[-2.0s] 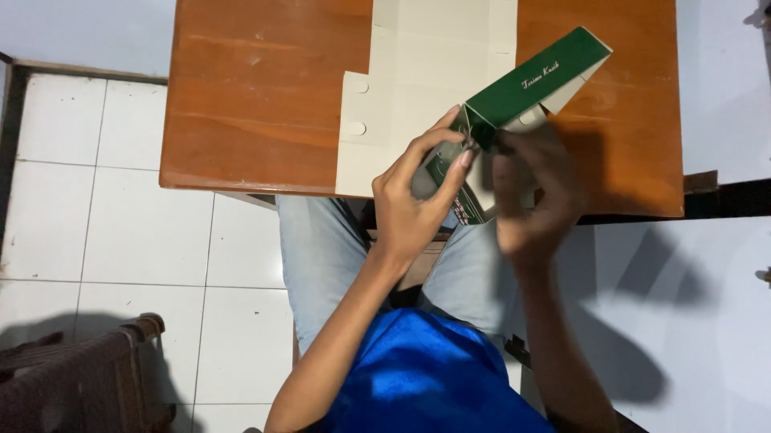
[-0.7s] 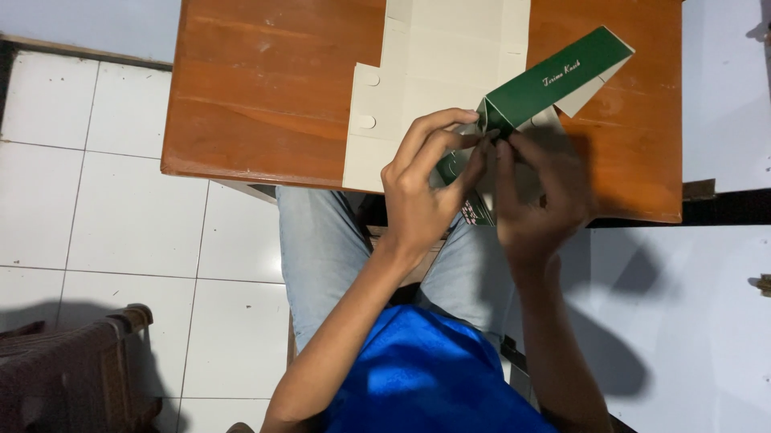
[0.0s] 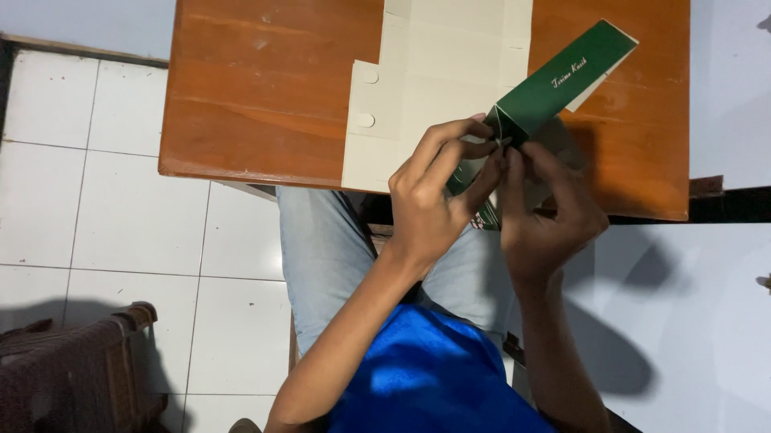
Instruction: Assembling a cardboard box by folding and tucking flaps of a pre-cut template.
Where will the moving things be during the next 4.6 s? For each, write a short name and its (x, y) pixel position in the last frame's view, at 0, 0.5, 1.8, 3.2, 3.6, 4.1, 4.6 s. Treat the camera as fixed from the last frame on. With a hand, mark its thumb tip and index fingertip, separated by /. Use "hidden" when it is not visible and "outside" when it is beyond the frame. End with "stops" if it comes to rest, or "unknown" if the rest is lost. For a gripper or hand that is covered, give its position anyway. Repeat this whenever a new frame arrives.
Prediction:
green printed cardboard box: (531, 124) (532, 122) (539, 125) (553, 135) (556, 117) (535, 116) (518, 127)
left hand: (498, 150)/(491, 153) (497, 150)/(495, 152) (510, 152)/(498, 158) (523, 155)/(537, 99) (533, 140)/(515, 52) (520, 96)/outside (444, 102)/(491, 46)
right hand: (518, 150)/(528, 140) (519, 150)/(528, 139) (523, 149)/(531, 143) (563, 149)/(564, 143) (503, 147)/(507, 122) (596, 105)/(605, 119) (566, 129)/(577, 137)

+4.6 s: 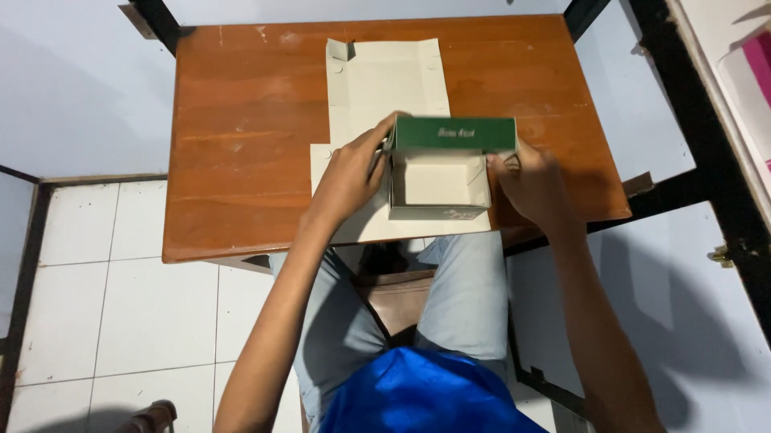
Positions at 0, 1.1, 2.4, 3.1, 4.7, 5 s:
green printed cardboard box: (446, 168) (433, 184) (432, 199) (356, 72) hidden hidden
left hand: (378, 162)/(400, 116) (404, 185)/(393, 140) (401, 193)/(375, 153) (357, 109)/(309, 59) outside (329, 156)/(317, 98)
right hand: (490, 162)/(502, 166) (466, 186)/(466, 150) (466, 193)/(481, 155) (508, 184)/(526, 142) (500, 200)/(508, 174) (498, 186)/(503, 164)

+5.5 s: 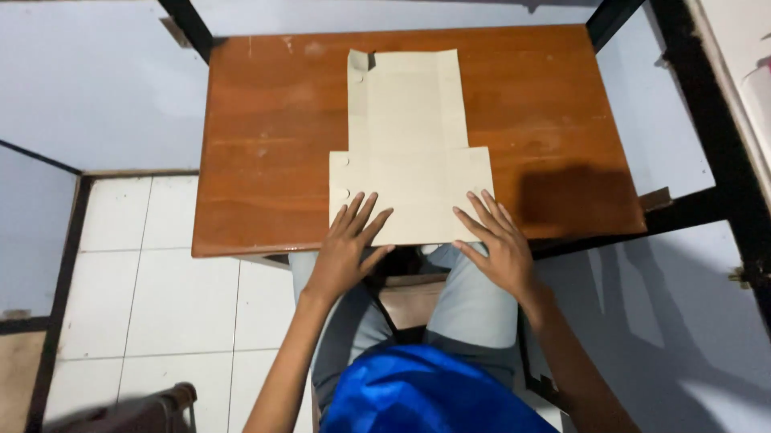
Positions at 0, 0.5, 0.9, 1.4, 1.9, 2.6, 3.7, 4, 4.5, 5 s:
flat cream and green box template: (408, 147) (408, 145) (407, 127) (404, 132) (406, 141) (407, 141) (407, 149) stops
left hand: (395, 249)/(393, 211) (386, 230)/(391, 217) (386, 170)/(384, 148) (379, 168)/(377, 136) (380, 167)/(379, 136) (381, 167)/(384, 138) (420, 222)/(422, 200) (419, 223)/(422, 202) (419, 224)/(422, 204) (357, 215)/(354, 196)
right hand: (453, 244)/(451, 211) (463, 233)/(456, 209) (450, 170)/(452, 158) (377, 227)/(376, 190) (408, 231)/(403, 193) (454, 232)/(452, 198) (413, 260)/(429, 218) (423, 238)/(444, 196) (428, 271)/(449, 227) (388, 277)/(400, 231)

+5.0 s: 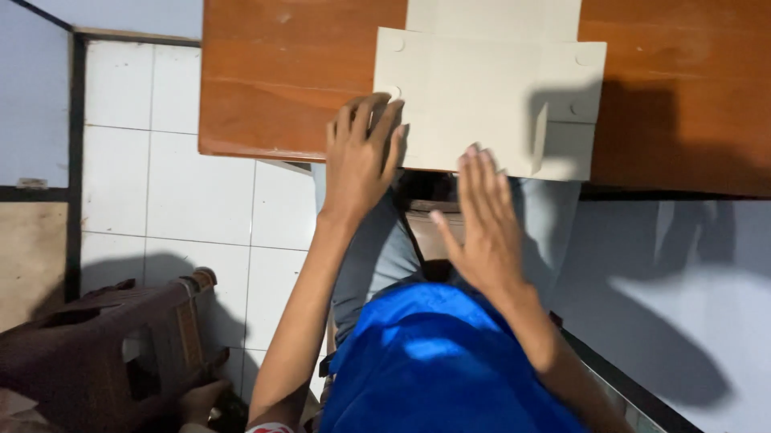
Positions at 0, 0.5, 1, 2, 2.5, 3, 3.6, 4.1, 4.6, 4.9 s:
flat cream and green box template: (490, 46) (490, 45) (489, 42) (489, 37) (494, 41) (497, 38) (495, 33) (498, 19) (488, 24) (486, 28)
left hand: (405, 129)/(404, 101) (404, 164)/(394, 116) (390, 174)/(387, 130) (446, 183)/(457, 158) (470, 162)/(453, 117) (448, 156)/(458, 121) (519, 96)/(522, 79) (501, 81)/(533, 39) (502, 83)/(516, 44) (500, 83)/(522, 42)
right hand: (433, 214)/(459, 159) (447, 198)/(475, 146) (452, 198)/(475, 149) (450, 200)/(478, 146) (460, 202)/(463, 152) (450, 200)/(467, 151) (604, 128)/(611, 107) (580, 102)/(535, 86) (549, 92)/(553, 54) (532, 98)/(536, 43)

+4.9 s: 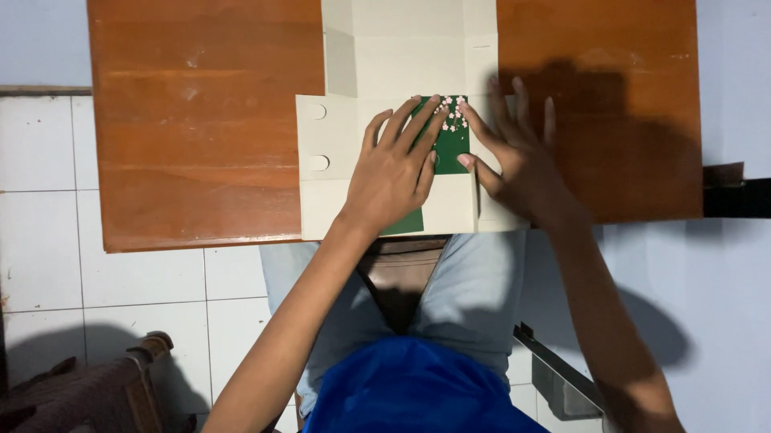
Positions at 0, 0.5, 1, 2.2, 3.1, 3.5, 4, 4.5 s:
flat cream and green box template: (410, 94) (410, 91) (410, 97) (406, 114) (405, 112) (405, 109) (409, 108) (411, 102)
left hand: (431, 150)/(446, 109) (431, 150)/(446, 113) (427, 160)/(458, 122) (312, 197)/(291, 170) (321, 197)/(300, 163) (325, 192)/(296, 168) (366, 202)/(351, 152) (391, 198)/(390, 159)
right hand: (467, 156)/(462, 103) (472, 137)/(464, 94) (466, 141)/(463, 97) (350, 252)/(354, 198) (350, 258)/(359, 195) (351, 257)/(359, 194) (362, 255)/(373, 192) (364, 250)/(384, 187)

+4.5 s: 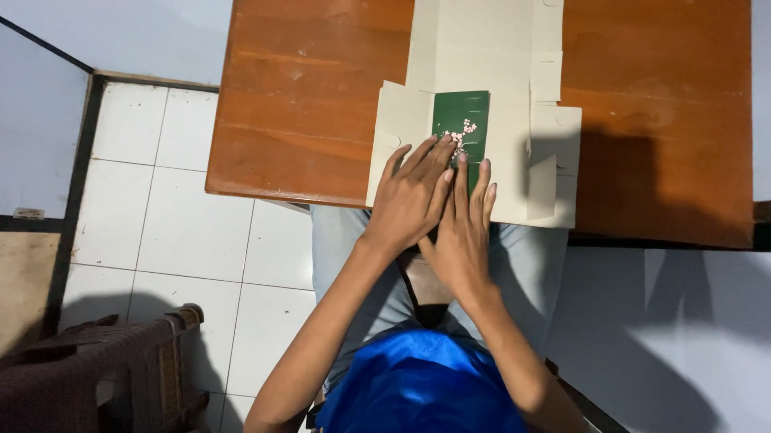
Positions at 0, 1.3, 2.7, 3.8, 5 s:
left hand: (454, 173)/(457, 141) (438, 151)/(452, 106) (506, 88)/(522, 57) (509, 89)/(515, 61) (509, 90)/(519, 36)
right hand: (417, 225)/(447, 166) (414, 219)/(446, 166) (548, 81)/(525, 88) (534, 54)/outside (533, 35)/(522, 9)

